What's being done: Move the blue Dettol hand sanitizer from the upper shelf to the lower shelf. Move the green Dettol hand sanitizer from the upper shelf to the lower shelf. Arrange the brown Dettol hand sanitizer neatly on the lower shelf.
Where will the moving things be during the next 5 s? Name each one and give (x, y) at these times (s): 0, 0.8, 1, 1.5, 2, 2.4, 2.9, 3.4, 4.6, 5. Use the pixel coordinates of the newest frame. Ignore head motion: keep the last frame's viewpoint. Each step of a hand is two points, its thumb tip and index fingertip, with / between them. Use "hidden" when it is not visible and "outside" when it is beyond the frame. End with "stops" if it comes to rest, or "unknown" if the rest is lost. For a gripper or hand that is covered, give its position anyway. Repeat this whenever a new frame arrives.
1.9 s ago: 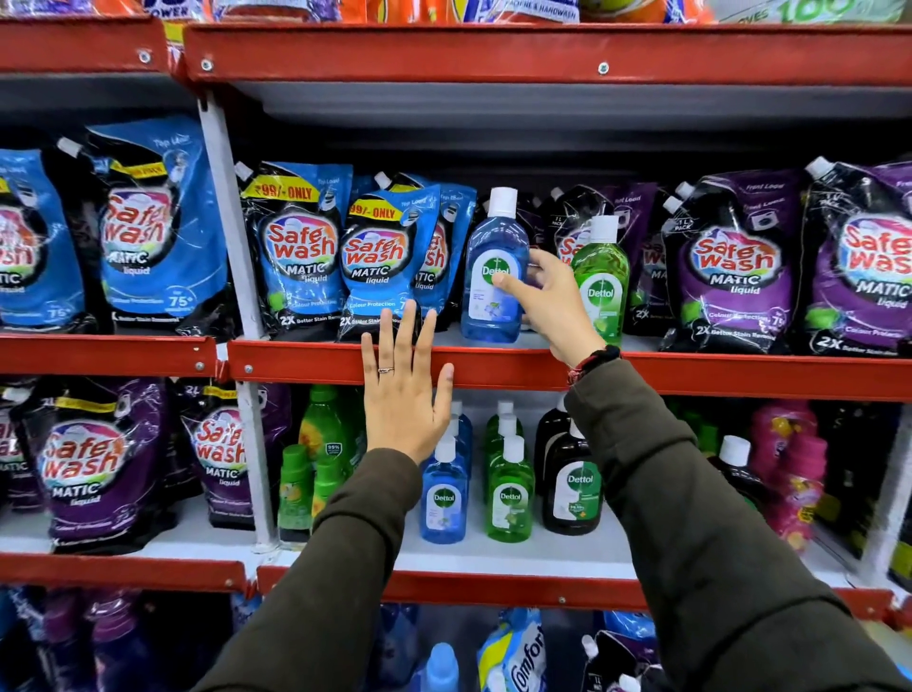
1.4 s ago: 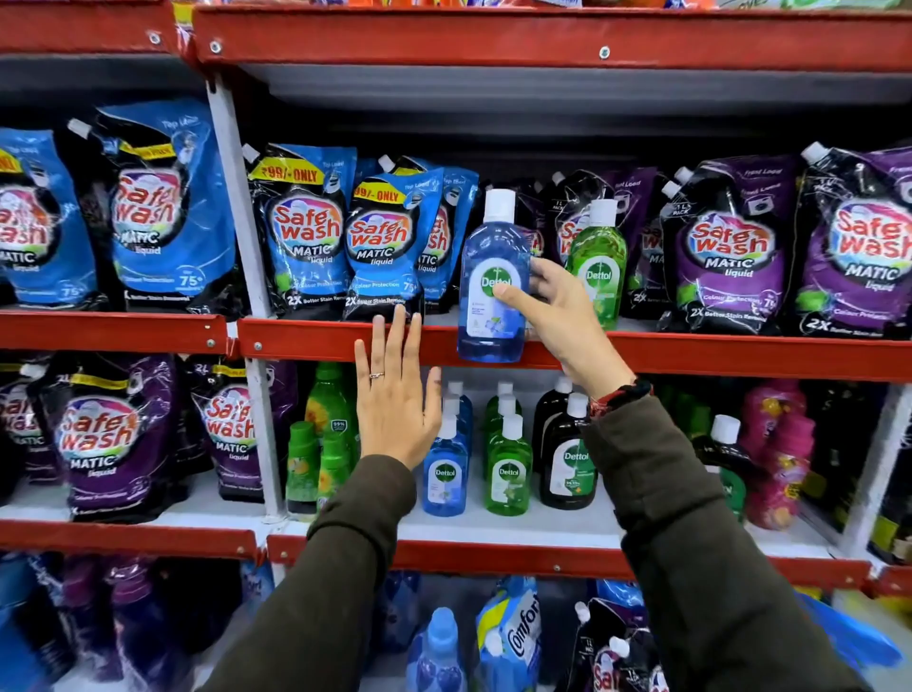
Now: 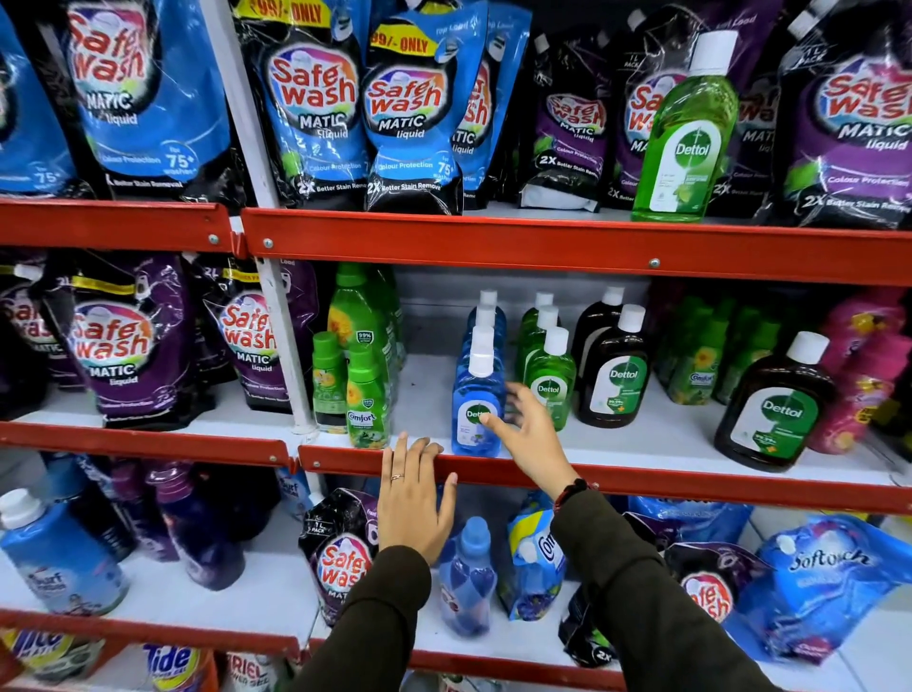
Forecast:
green Dettol bottle: (685, 143) (685, 143) (685, 143) (685, 143) (687, 143) (706, 113) (641, 276) (589, 390) (552, 410) (551, 409)
left hand: (451, 473)/(438, 453) (473, 437)/(446, 391) (519, 387)/(493, 337) (596, 269)/(571, 204) (596, 269)/(572, 212) (595, 270)/(571, 211) (564, 386)/(543, 329) (546, 489)/(524, 450) (544, 497)/(528, 461) (543, 494)/(529, 461)
right hand: (484, 418)/(499, 387) (543, 381)/(553, 352) (587, 345)/(601, 310) (707, 173)/(769, 121) (690, 157)/(721, 125) (719, 116)/(739, 81) (657, 283)/(668, 243) (599, 403)/(610, 371) (564, 420)/(574, 395) (689, 393)/(714, 376)

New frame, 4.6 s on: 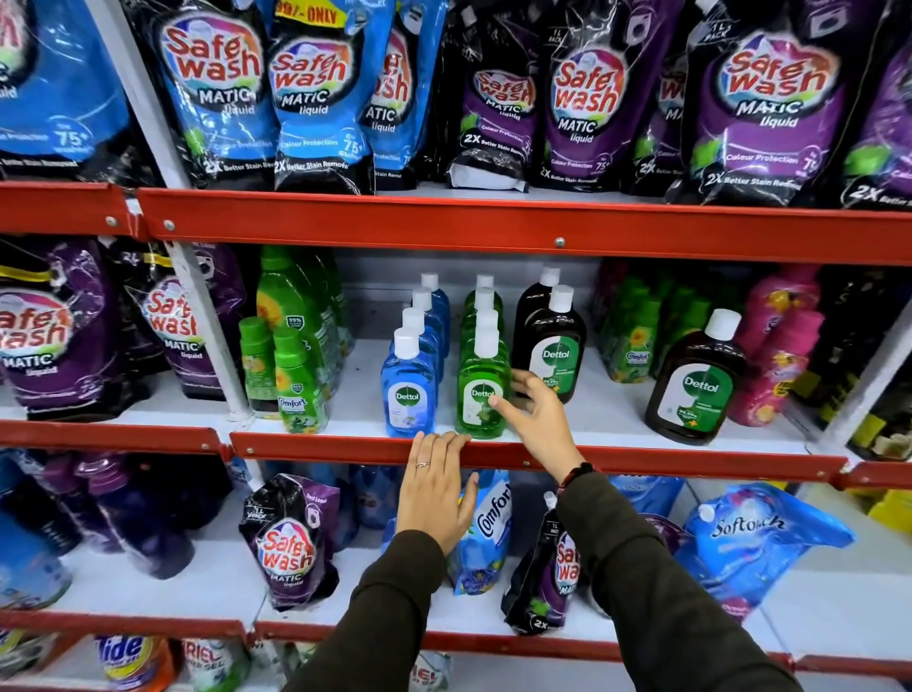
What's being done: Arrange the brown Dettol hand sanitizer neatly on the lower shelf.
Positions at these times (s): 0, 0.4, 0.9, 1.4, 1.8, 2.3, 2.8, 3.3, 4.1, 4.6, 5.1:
brown Dettol bottle: (697, 384) (697, 384) (716, 387) (639, 381) (581, 384) (572, 384) (574, 383) (569, 384) (562, 381) stops
left hand: (473, 476)/(459, 441) (472, 473)/(460, 441) (473, 472)/(459, 443) (474, 471)/(459, 444) (475, 470)/(460, 442) (528, 456)/(522, 411) (556, 399)/(522, 380) (557, 407)/(524, 383) (467, 396)/(454, 374) (474, 403)/(454, 376) (380, 396)/(367, 373)
right hand: (493, 400)/(505, 375) (607, 371)/(630, 353) (686, 382)/(726, 375) (624, 385)/(644, 360) (572, 390)/(585, 367) (590, 384)/(606, 362) (603, 392)/(588, 384) (594, 400)/(591, 386) (512, 395)/(508, 375) (512, 399)/(515, 375) (442, 406)/(441, 386)

